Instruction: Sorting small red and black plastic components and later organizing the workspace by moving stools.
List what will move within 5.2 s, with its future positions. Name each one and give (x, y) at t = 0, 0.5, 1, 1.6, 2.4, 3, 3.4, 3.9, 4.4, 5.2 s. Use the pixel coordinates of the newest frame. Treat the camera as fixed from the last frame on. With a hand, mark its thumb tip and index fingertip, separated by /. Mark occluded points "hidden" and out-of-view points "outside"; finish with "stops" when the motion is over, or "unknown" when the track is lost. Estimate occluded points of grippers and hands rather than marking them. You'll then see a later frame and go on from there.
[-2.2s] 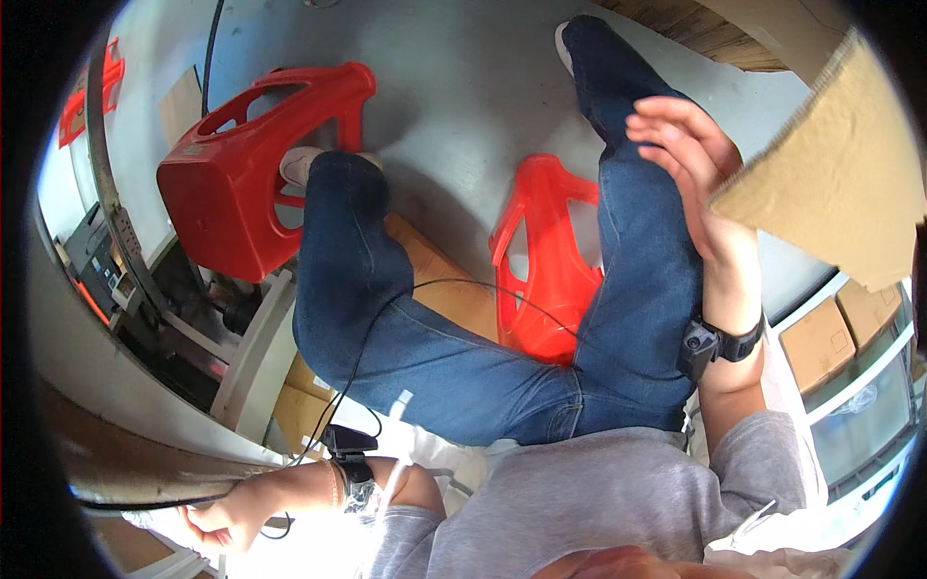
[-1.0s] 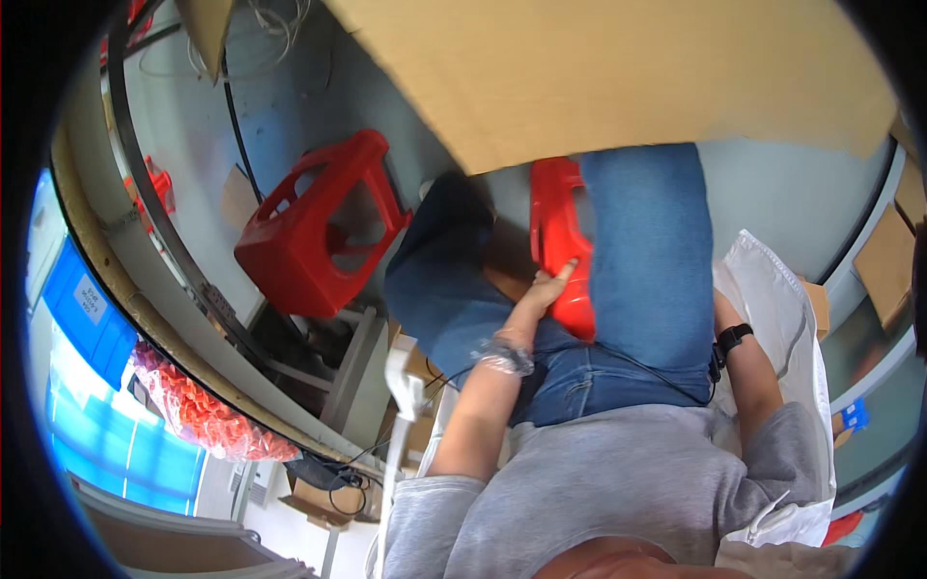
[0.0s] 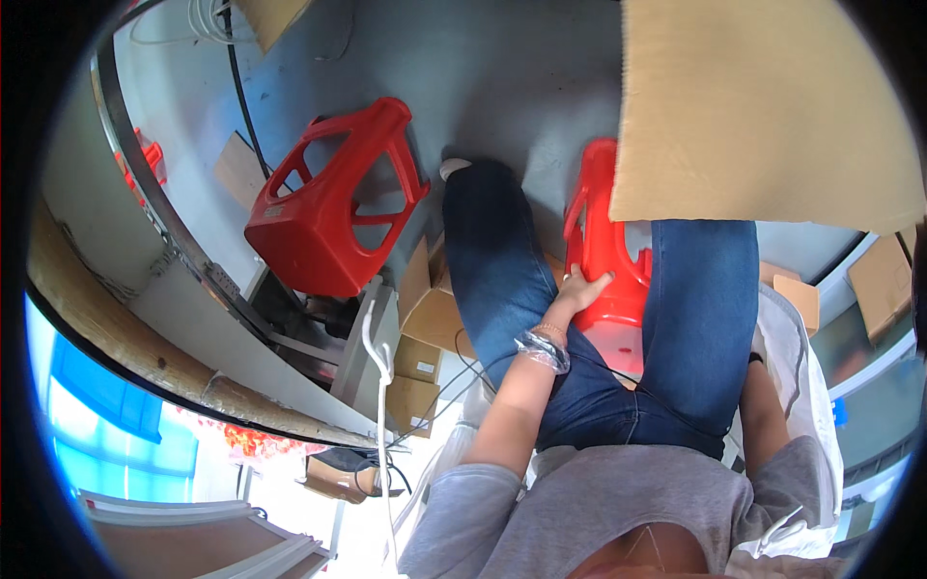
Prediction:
red plastic stool: (608, 253) (600, 243) (604, 250) (649, 267) stops
red plastic stool: (333, 203) (333, 203) (333, 203) (333, 203) (333, 203) (333, 203) (333, 203) (333, 203) (365, 183) (387, 208)
left hand: (614, 273)/(571, 265) (605, 245)/(562, 250) (609, 256)/(588, 267) (595, 292)/(587, 273) (467, 321)/(470, 314) (496, 282)/(491, 284) (501, 288)/(499, 288) (500, 268)/(491, 267) (360, 267)/(372, 221) (359, 296)/(358, 275)

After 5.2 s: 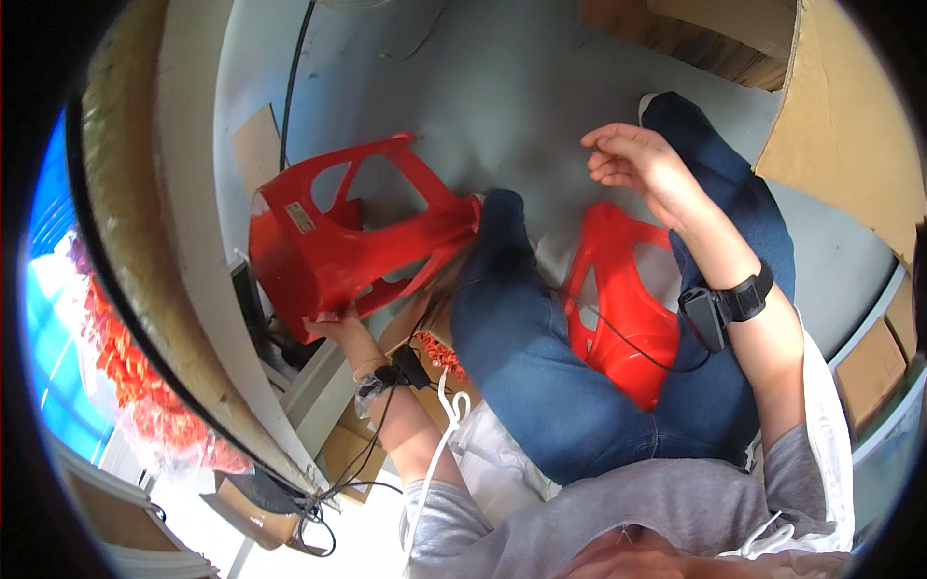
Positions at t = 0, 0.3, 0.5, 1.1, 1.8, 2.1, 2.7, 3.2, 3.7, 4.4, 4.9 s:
red plastic stool: (623, 301) (623, 301) (623, 301) (623, 301) (633, 317) (691, 285) (755, 280) (787, 363) (669, 284) (628, 285) (654, 211)
red plastic stool: (352, 232) (336, 201) (330, 191) (385, 324) stops
left hand: (300, 310)/(307, 292) (276, 248)/(285, 227) (301, 237)/(317, 217) (484, 377)/(491, 362) (621, 346)/(626, 339) (689, 315)/(675, 324) (726, 289)/(713, 309) (773, 340)/(751, 357) (661, 310)/(659, 311) (602, 328)/(608, 311) (584, 316)/(581, 307)
right hand: (605, 138)/(586, 143) (612, 137)/(595, 143) (612, 139)/(595, 144) (613, 126)/(597, 129) (588, 223)/(592, 221) (603, 213)/(614, 208) (566, 233)/(577, 225) (578, 234)/(590, 223) (588, 204)/(600, 203) (600, 250)/(606, 246) (577, 266)/(562, 254)

